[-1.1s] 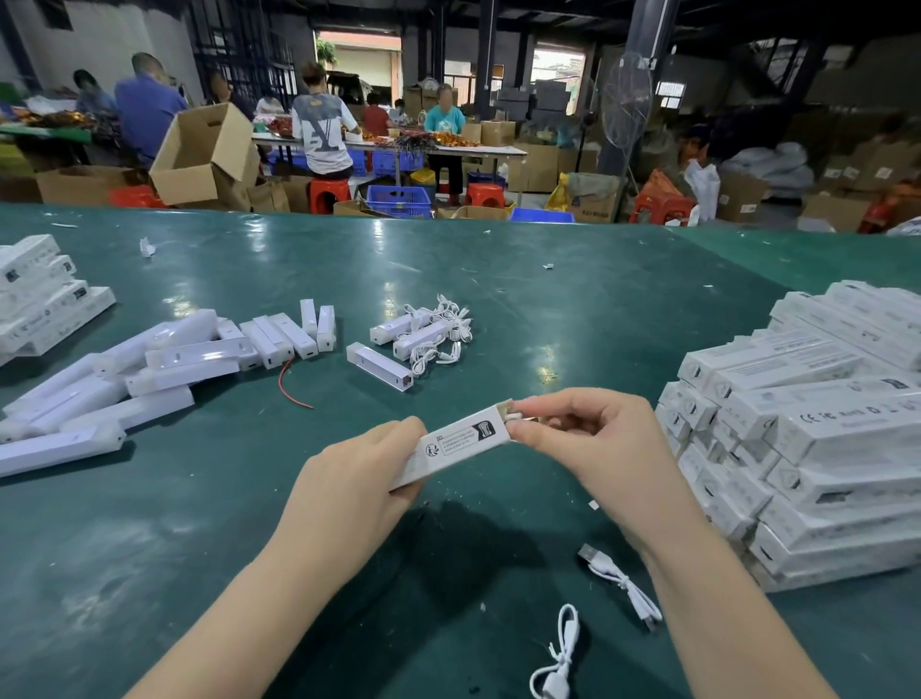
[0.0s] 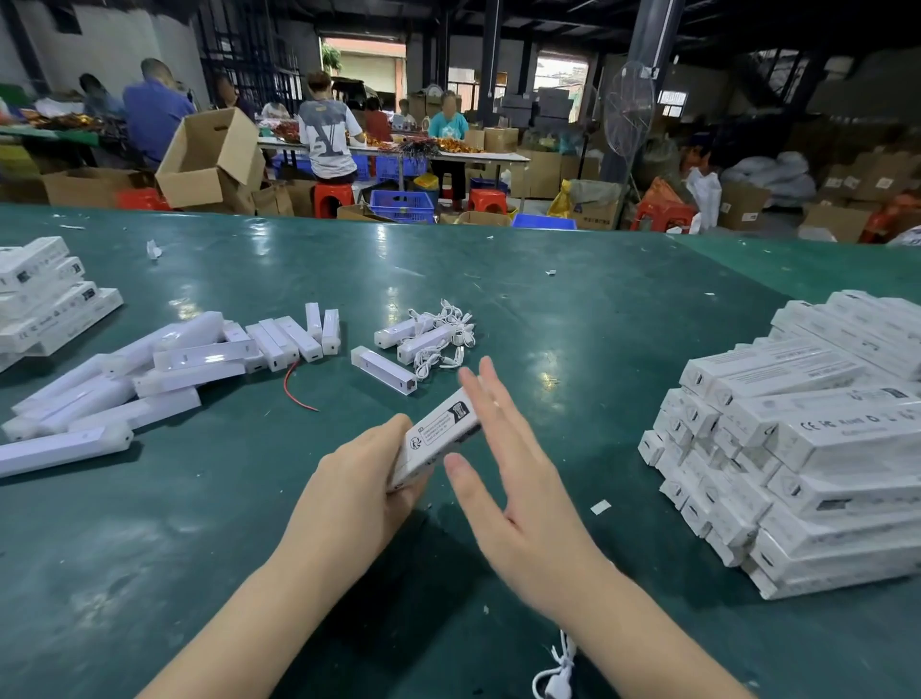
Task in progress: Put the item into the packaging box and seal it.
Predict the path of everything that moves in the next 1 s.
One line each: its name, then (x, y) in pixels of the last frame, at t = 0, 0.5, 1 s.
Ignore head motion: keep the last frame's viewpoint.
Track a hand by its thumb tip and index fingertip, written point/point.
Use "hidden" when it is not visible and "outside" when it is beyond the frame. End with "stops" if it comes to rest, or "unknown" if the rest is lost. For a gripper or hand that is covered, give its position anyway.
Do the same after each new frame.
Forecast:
small white printed packaging box: (433, 435) (455, 443) (456, 436)
left hand: (423, 469)/(397, 468) (422, 464)/(408, 461) (409, 491)/(403, 466)
right hand: (444, 459)/(449, 371) (508, 406)/(492, 377) (482, 420)/(480, 370)

